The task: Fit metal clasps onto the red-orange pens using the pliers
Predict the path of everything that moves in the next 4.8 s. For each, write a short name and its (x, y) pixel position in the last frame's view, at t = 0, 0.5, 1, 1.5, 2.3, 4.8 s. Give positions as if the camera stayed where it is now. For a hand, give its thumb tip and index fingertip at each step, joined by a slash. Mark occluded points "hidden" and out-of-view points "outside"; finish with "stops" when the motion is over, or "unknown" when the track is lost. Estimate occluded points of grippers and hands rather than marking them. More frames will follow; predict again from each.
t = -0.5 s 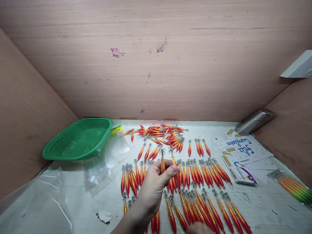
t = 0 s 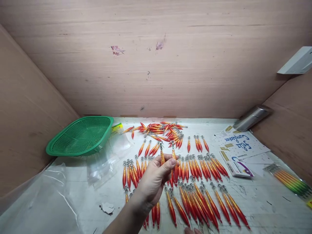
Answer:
red-handled pliers: hidden (196, 189) (190, 182) (188, 183) (185, 181) hidden
red-orange pen-shaped lure: (174, 158) (175, 161) (174, 160) (173, 160) (173, 159) (177, 165)
left hand: (178, 160)/(173, 160) (179, 163)/(172, 163) (176, 160)/(171, 162) (175, 161)/(171, 163) (176, 158)/(173, 160) (181, 161)/(180, 159)

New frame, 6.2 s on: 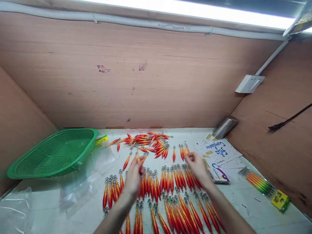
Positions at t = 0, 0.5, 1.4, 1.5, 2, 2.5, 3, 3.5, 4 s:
red-orange pen-shaped lure: (138, 161) (132, 161) (122, 161) stops
red-orange pen-shaped lure: hidden hidden hidden hidden (144, 141) (152, 171) (155, 178) (153, 178) (148, 174)
red-orange pen-shaped lure: hidden hidden (160, 132) (160, 131) (164, 140) (163, 175) (165, 175) (164, 175) (180, 164)
left hand: (142, 157)/(145, 158) (128, 155)/(125, 152) (139, 130)/(136, 126) (138, 129)/(135, 125) (145, 138)/(145, 142) (151, 174)/(153, 171) (152, 178)/(158, 175) (151, 176)/(157, 174) (147, 172)/(151, 169)
right hand: (181, 157)/(182, 159) (177, 145)/(179, 144) (156, 130)/(158, 130) (157, 128)/(158, 128) (166, 139)/(165, 143) (165, 184)/(164, 180) (169, 184)/(164, 183) (169, 182)/(161, 186) (181, 165)/(178, 172)

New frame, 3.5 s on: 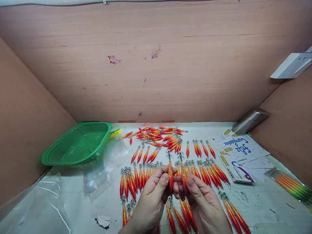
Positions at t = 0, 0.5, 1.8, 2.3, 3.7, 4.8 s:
red-handled pliers: hidden hidden (203, 217) (189, 194) stops
red-orange pen-shaped lure: (171, 175) (164, 170) (172, 174) (170, 173) (167, 172) hidden
red-orange pen-shaped lure: (184, 174) (197, 161) (204, 150) stops
left hand: (168, 174)/(174, 171) (164, 168)/(168, 166) (174, 175)/(176, 172) (174, 176)/(176, 174) (168, 174)/(173, 168) unknown
right hand: (188, 180)/(180, 184) (199, 162)/(195, 169) (210, 227)/(198, 219) (189, 204)/(179, 194) (189, 200)/(188, 201) (187, 202)/(186, 204)

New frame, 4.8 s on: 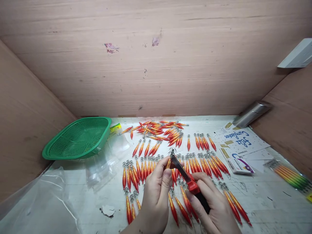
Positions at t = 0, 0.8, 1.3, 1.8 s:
right hand: (190, 192)/(189, 194) (188, 193)/(185, 192) (184, 194)/(180, 193) (185, 193)/(182, 194)

